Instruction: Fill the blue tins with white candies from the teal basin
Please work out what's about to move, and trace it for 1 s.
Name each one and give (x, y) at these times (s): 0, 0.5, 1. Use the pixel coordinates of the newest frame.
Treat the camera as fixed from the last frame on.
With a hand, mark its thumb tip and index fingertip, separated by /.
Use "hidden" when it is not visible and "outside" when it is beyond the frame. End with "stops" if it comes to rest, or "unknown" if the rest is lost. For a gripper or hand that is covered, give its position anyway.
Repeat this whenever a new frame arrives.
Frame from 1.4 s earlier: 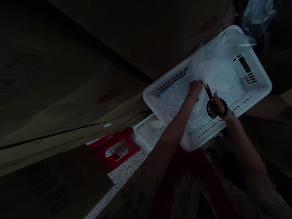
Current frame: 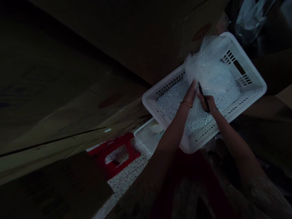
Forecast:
black scissors: (203, 97) (202, 96) (222, 104)
right hand: (194, 91)/(205, 103) (193, 95)/(202, 102) (233, 94)/(216, 110)

